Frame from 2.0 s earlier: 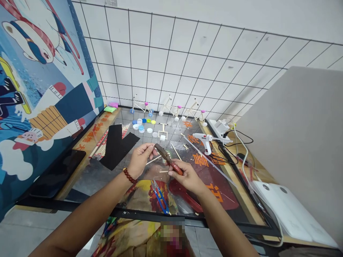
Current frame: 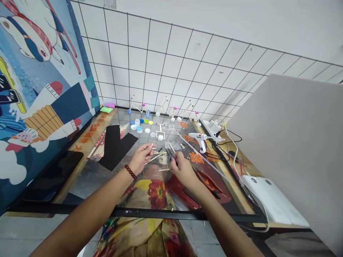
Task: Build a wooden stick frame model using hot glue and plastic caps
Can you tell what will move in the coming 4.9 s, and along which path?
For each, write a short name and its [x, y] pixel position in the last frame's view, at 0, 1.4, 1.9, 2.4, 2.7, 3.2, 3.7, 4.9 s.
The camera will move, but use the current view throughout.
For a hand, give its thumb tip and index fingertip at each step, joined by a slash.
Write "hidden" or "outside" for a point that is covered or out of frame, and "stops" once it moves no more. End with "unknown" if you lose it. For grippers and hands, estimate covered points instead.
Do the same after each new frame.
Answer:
blue thread snips: [171, 152] [169, 157] [169, 157] [169, 157] [169, 158] [171, 160] [174, 155] [184, 152]
wooden stick: [151, 148] [163, 153] [163, 154] [165, 155] [164, 155] [165, 155] [166, 153] [169, 151]
left hand: [155, 146]/[156, 147] [164, 155]/[165, 155] [163, 155]/[164, 157] [164, 157]/[163, 163] [163, 155]/[163, 160] [165, 157]/[164, 163] [164, 154]/[165, 154] [163, 150]/[162, 152]
right hand: [172, 159]/[171, 159] [170, 158]/[167, 162] [167, 161]/[164, 160] [169, 161]/[167, 166] [168, 162]/[164, 163] [168, 163]/[166, 166] [172, 158]/[169, 156] [179, 151]/[177, 156]

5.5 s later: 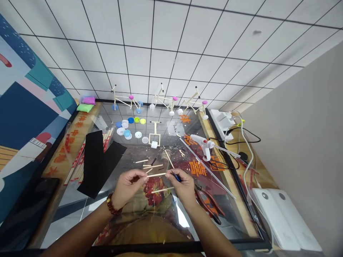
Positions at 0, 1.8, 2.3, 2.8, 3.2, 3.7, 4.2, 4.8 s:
blue thread snips: [176, 176] [161, 184] stops
wooden stick: [156, 175] [137, 166] [138, 165] [117, 157] [127, 167] [134, 174] [134, 175] [130, 171]
wooden stick: [162, 190] [162, 190] [162, 190] [162, 190] [160, 195] [143, 177] [144, 170] [146, 166]
left hand: [147, 179]/[147, 179] [129, 164]/[130, 165] [130, 163]/[131, 164] [117, 144]/[119, 146] [129, 159]/[131, 151] [137, 169]/[142, 167] [137, 170]/[143, 168] [136, 166]/[138, 167]

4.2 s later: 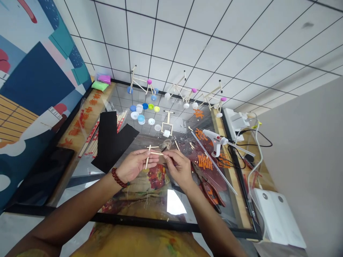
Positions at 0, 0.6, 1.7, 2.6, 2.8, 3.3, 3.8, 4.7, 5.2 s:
wooden stick: [148, 157] [144, 152] [138, 145] [142, 150] [142, 152] [146, 157] [147, 158] [139, 147] [147, 154]
wooden stick: [157, 153] [159, 151] [151, 140] [157, 147] [156, 147] [161, 149] [160, 151] [155, 147] [164, 160]
wooden stick: [164, 153] [164, 153] [164, 153] [157, 151] [155, 152] [161, 152] [161, 153] [159, 156] [159, 164]
longer wooden stick: [150, 160] [150, 160] [145, 169] [160, 191] stops
left hand: [152, 152]/[157, 152] [152, 148]/[151, 150] [143, 141]/[142, 141] [148, 146]/[148, 148] [148, 147]/[149, 149] [154, 153]/[153, 154] [155, 153]/[155, 155] [147, 145]/[146, 146] [151, 154]/[150, 157]
right hand: [166, 156]/[161, 154] [184, 151]/[181, 148] [156, 166]/[153, 165] [168, 157]/[165, 156] [167, 155]/[162, 154] [166, 151]/[171, 141] [169, 150]/[170, 146] [166, 156]/[169, 152] [165, 194]/[167, 194]

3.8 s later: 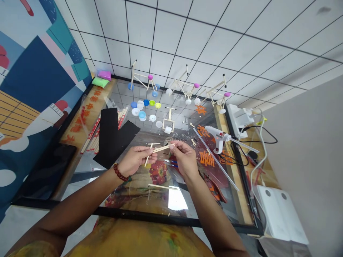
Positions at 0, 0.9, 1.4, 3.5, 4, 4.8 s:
wooden stick: [148, 155] [140, 144] [149, 151] [146, 159] [145, 159] [144, 164]
wooden stick: [162, 148] [156, 144] [166, 157] stops
wooden stick: [162, 149] [161, 153] [161, 160] stops
longer wooden stick: [161, 186] [161, 186] [160, 189] [162, 188] [160, 189] [168, 168]
left hand: [156, 150]/[156, 152] [148, 141]/[148, 143] [152, 151]/[152, 153] [152, 156]/[147, 160] [151, 157]/[147, 162] [151, 156]/[150, 153]
right hand: [170, 146]/[171, 143] [168, 153]/[170, 148] [166, 190]/[168, 190] unknown

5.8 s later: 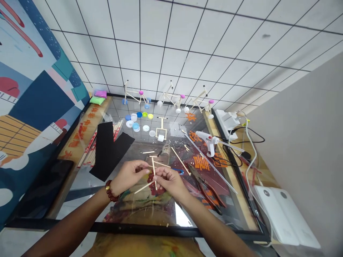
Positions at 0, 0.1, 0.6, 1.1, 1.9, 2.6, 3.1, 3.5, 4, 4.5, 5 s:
wooden stick: [144, 188] [148, 193] [154, 223] [153, 220] [156, 173] [156, 171] [158, 179] [163, 167] [158, 184] [155, 178] [153, 165]
longer wooden stick: [154, 173] [158, 171] [160, 167] [161, 167] [158, 176] [158, 176] [164, 179] [164, 166] [161, 176] [157, 173] [153, 162]
left hand: [149, 171]/[149, 170] [152, 182]/[146, 181] [154, 213]/[154, 212] [151, 215]/[150, 219] [158, 166]/[158, 166] [156, 161]/[156, 162] unknown
right hand: [154, 177]/[154, 173] [156, 174]/[157, 171] [160, 170]/[160, 167] [160, 170]/[160, 167] [156, 175]/[155, 174] [155, 176]/[154, 177] [157, 182]/[157, 183] [163, 170]/[160, 169] [162, 173]/[163, 178] [170, 173]/[168, 174] [203, 188]/[206, 193]

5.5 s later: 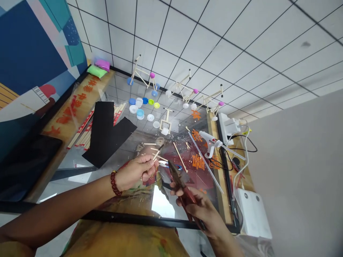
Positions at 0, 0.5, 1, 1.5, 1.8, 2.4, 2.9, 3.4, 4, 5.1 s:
red-handled pliers: [182, 189] [170, 182] [172, 180] [160, 173] [159, 171] [170, 180] [169, 183] [168, 183] [167, 181] [165, 183]
wooden stick: [154, 158] [154, 160] [146, 169] [148, 172] [147, 172] [153, 162] [154, 164] [153, 167] [152, 166] [150, 168]
longer wooden stick: [155, 156] [155, 159] [148, 163] [148, 166] [147, 165] [154, 160] [155, 162] [154, 165] [153, 164] [151, 166]
left hand: [157, 161]/[158, 166] [157, 162]/[158, 169] [155, 159]/[155, 163] [153, 162]/[155, 162] [154, 162]/[155, 162] [156, 165]/[159, 169] [155, 168]/[158, 172] [155, 169]/[155, 176] [155, 166]/[150, 178] [154, 167]/[148, 177]
right hand: [185, 207]/[178, 194] [176, 202]/[170, 184] [170, 198]/[171, 189] [145, 186]/[155, 176] [145, 184]/[154, 173] [171, 195]/[169, 188] [171, 198]/[167, 185] [171, 193]/[169, 185] [170, 192]/[167, 184] [170, 197]/[164, 183]

